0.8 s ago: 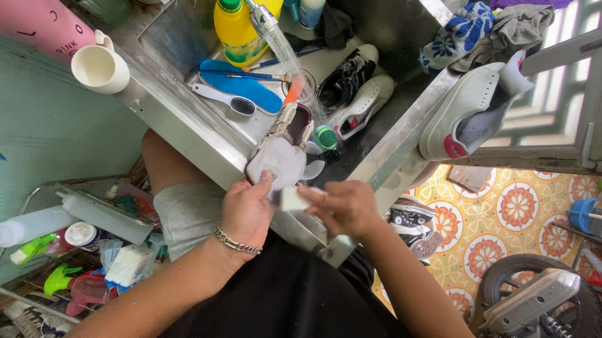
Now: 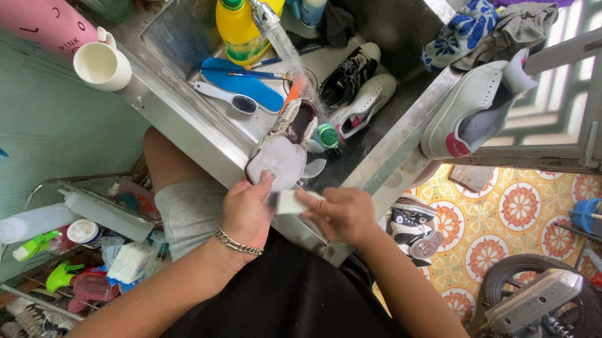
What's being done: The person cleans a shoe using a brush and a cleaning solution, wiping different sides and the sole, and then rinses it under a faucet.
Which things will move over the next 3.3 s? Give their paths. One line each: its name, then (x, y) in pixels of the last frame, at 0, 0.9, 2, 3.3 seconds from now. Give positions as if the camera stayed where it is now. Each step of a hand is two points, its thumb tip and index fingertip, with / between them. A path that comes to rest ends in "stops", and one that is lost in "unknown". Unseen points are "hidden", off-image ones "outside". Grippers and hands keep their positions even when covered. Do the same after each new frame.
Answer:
small white scrub brush: (292, 202) (307, 171) (287, 147) (263, 167)
left hand: (266, 172)/(277, 170) (265, 180)/(276, 172) (270, 197)/(276, 181) (271, 196)/(277, 186)
right hand: (304, 211)/(298, 188) (312, 195)/(307, 171) (292, 176)/(284, 150) (281, 185)/(269, 159)

